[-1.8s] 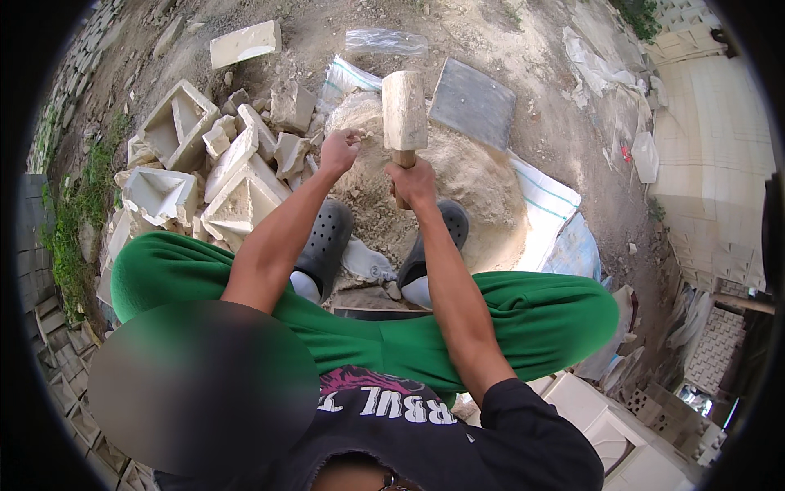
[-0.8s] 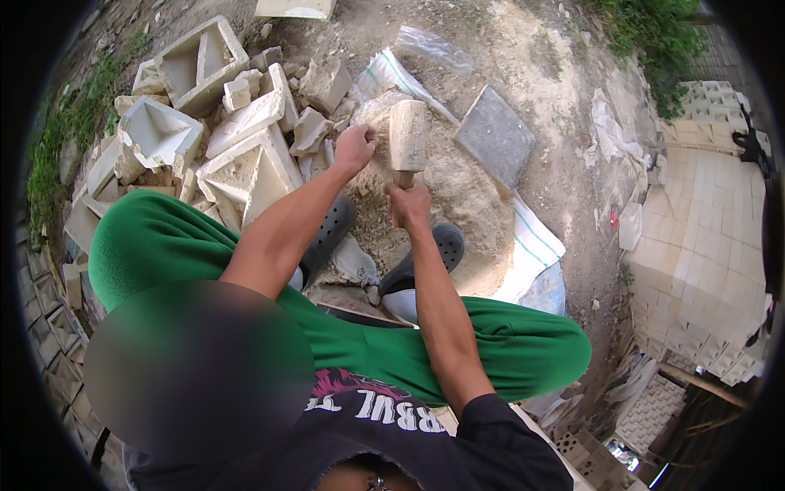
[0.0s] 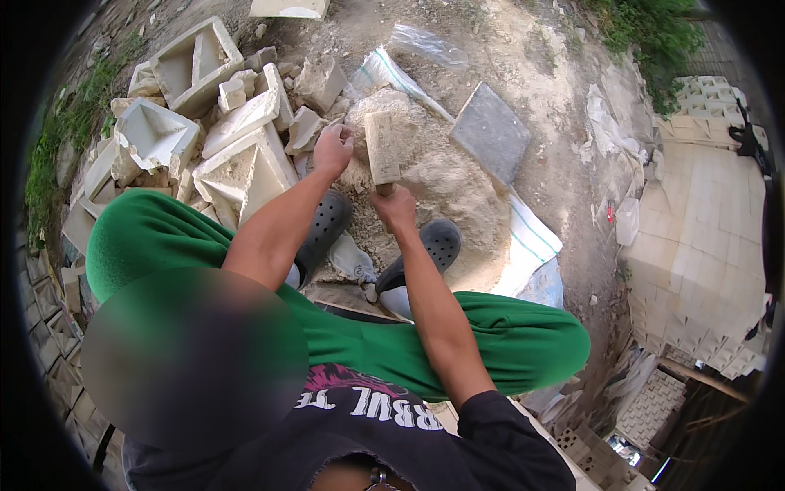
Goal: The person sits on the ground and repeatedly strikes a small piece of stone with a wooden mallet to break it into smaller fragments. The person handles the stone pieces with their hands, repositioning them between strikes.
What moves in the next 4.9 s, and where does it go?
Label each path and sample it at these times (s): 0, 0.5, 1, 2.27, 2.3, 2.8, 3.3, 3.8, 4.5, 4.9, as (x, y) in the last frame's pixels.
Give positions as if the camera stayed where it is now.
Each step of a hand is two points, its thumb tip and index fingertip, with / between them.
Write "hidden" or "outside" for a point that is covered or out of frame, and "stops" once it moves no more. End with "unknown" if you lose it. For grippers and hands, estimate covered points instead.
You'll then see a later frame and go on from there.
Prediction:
wooden mallet: (383, 155) (386, 155) (447, 154) (500, 169) (503, 166) (444, 160) (408, 173) (408, 168) (394, 155) (384, 157)
left hand: (349, 139)/(347, 133) (345, 132)/(344, 125) (387, 156)/(373, 127) (439, 192)/(434, 164) (443, 195)/(438, 167) (368, 165)/(357, 165) (360, 184)/(351, 182) (365, 142)/(362, 133) (336, 151)/(333, 149) (327, 153)/(330, 150)
right hand: (375, 190)/(382, 194) (382, 189)/(389, 195) (417, 187)/(420, 193) (464, 196)/(463, 202) (467, 194)/(466, 200) (416, 192)/(416, 197) (382, 206)/(385, 210) (385, 205)/(386, 209) (379, 196)/(385, 203) (373, 196)/(379, 195)

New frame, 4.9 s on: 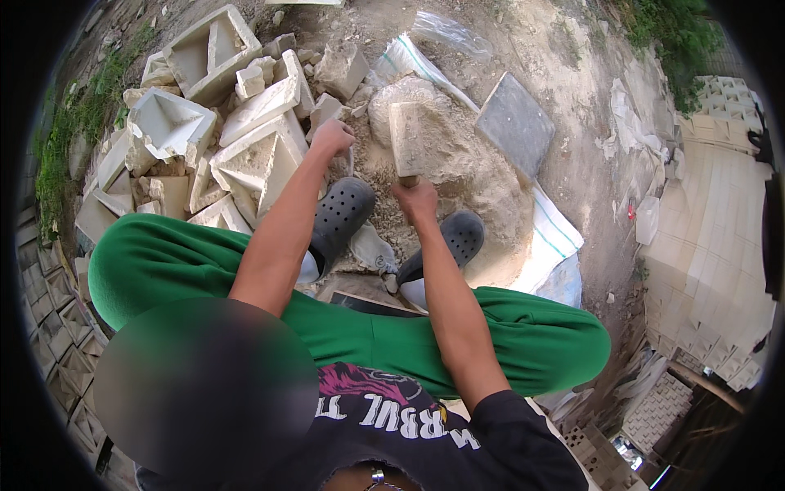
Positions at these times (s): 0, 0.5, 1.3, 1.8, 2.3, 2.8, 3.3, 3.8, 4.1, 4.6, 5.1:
wooden mallet: (408, 146) (412, 140) (470, 123) (421, 157) (414, 157) (440, 148) (429, 135) (419, 127) (405, 138) (417, 144) (430, 146)
left hand: (349, 141)/(353, 138) (358, 167)/(352, 164) (406, 143)/(394, 132) (387, 143)/(385, 138) (386, 144)/(384, 140) (381, 147)/(378, 142) (376, 141)/(371, 123) (364, 142)/(365, 124) (362, 147)/(364, 141) (384, 185)/(380, 180) (383, 220)/(394, 200)
right hand: (397, 185)/(403, 185) (397, 181)/(404, 184) (441, 164)/(441, 169) (402, 191)/(405, 197) (403, 187)/(408, 189) (413, 175)/(424, 175) (403, 172)/(413, 170) (393, 169)/(402, 166) (393, 183)/(401, 187) (405, 184)/(412, 190) (412, 189)/(415, 195)

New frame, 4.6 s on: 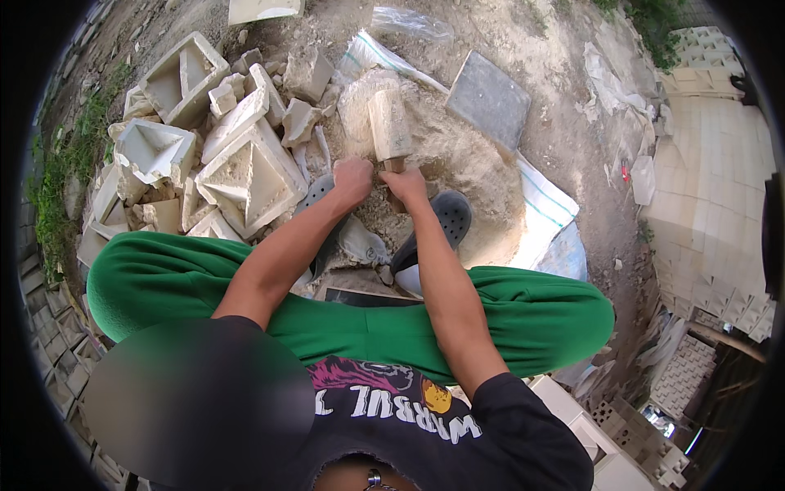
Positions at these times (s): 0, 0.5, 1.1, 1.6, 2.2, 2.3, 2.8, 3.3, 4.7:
wooden mallet: (390, 134) (402, 133) (394, 130) (400, 131) (399, 129) (400, 127) (400, 130) (420, 127) (386, 136)
left hand: (365, 179)/(360, 176) (370, 214)/(377, 193) (369, 207)/(373, 187) (342, 194)/(334, 187) (366, 200)/(351, 172) (368, 202)/(354, 174) (360, 197)/(360, 192) (372, 140)/(366, 135) (341, 171)/(341, 169)
right hand: (385, 175)/(393, 180) (391, 178)/(395, 183) (378, 172)/(380, 178) (385, 174)/(387, 175) (383, 172)/(388, 177) (384, 171)/(387, 177) (383, 172)/(390, 177) (404, 153)/(408, 169) (382, 172)/(387, 175)

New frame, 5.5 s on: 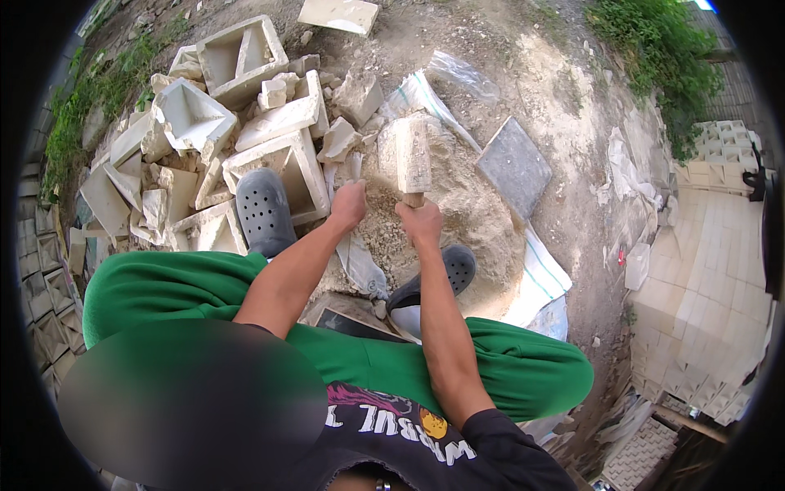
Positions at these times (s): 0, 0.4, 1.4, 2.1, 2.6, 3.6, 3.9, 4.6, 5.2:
wooden mallet: (413, 163) (421, 159) (429, 178) (413, 170) (420, 185) (454, 156) (400, 178) (419, 177) (470, 150)
small stone fragment: hidden hidden hidden hidden hidden hidden hidden (374, 151) (395, 161)
left hand: (361, 194)/(361, 193) (364, 191)/(363, 188) (365, 190)/(363, 189) (364, 191)/(363, 189) (365, 191)/(363, 190) (381, 145)/(378, 138) (363, 149)/(366, 133) (372, 161)/(371, 150) (398, 162)/(397, 157)
right hand: (401, 205)/(409, 208) (409, 200)/(415, 207) (403, 208)/(408, 213) (399, 213)/(403, 219) (399, 222)/(402, 228) (422, 192)/(424, 199) (393, 216)/(400, 222) (399, 216)/(402, 222) (432, 186)/(433, 195)

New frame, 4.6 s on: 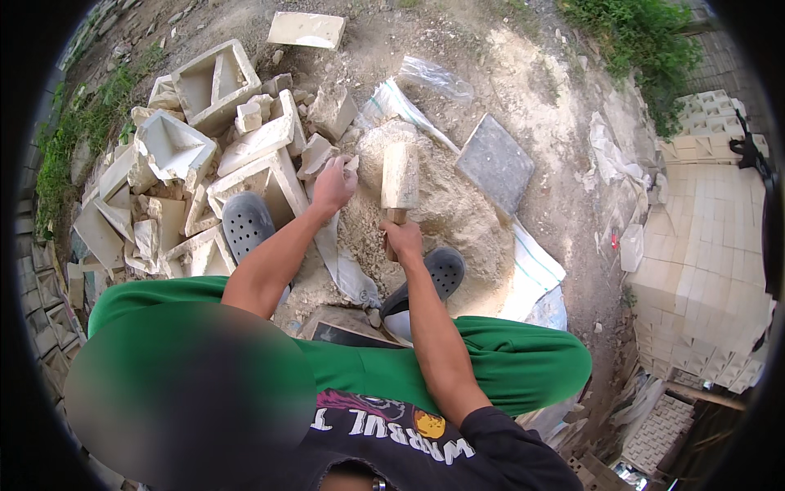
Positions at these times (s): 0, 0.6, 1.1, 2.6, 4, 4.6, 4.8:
wooden mallet: (399, 184) (445, 152) (436, 170) (440, 154) (403, 175) (418, 156) (424, 159)
small stone fragment: (352, 163) (374, 170) (380, 174) (387, 170) hidden hidden hidden
left hand: (351, 173)/(349, 162) (377, 172)/(376, 166) (381, 174)/(379, 170) (375, 166)/(373, 164) (367, 181)/(367, 175) (371, 186)/(368, 181) (373, 184)/(370, 181)
right hand: (383, 225)/(387, 230) (411, 192)/(413, 200) (403, 207)/(404, 211) (404, 193)/(409, 194) (394, 220)/(400, 228) (399, 202)/(403, 210) (397, 202)/(403, 205)

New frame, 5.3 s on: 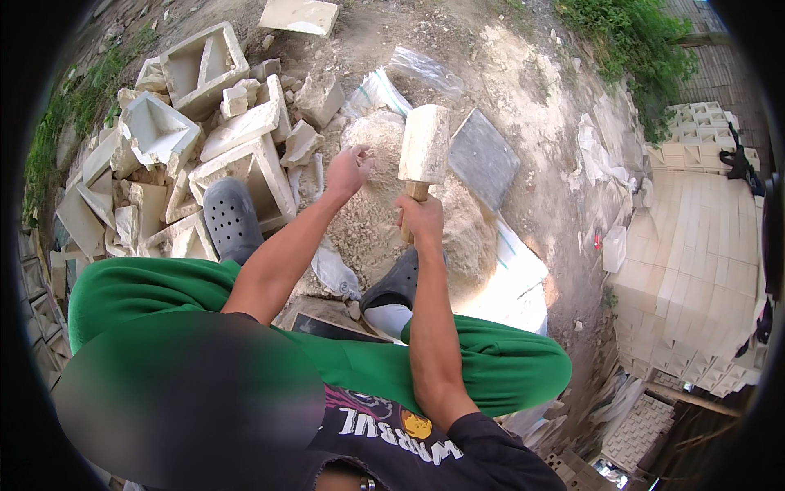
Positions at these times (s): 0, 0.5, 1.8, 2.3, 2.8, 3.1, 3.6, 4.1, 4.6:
wooden mallet: (423, 155) (374, 177) (470, 186) (459, 180) (447, 175) (434, 174) (417, 171) (412, 176) (406, 156)
broken cream stone chunk: (302, 142) (302, 142) (302, 142) (302, 142) (302, 142) (302, 142) (303, 135) (318, 149) (319, 149)
left hand: (369, 159)/(365, 152) (321, 165)/(319, 159) (408, 189)/(401, 164) (410, 188)/(403, 161) (407, 183)/(400, 155) (398, 176)/(393, 148) (307, 141)/(308, 119) (321, 157)/(317, 142) (312, 166)/(306, 153)
right hand: (400, 200)/(403, 206) (360, 219)/(365, 223) (438, 213)/(437, 218) (430, 213)/(428, 217) (419, 210)/(421, 214) (411, 208)/(413, 213) (385, 199)/(386, 204) (392, 208)/(401, 207) (425, 197)/(440, 193)

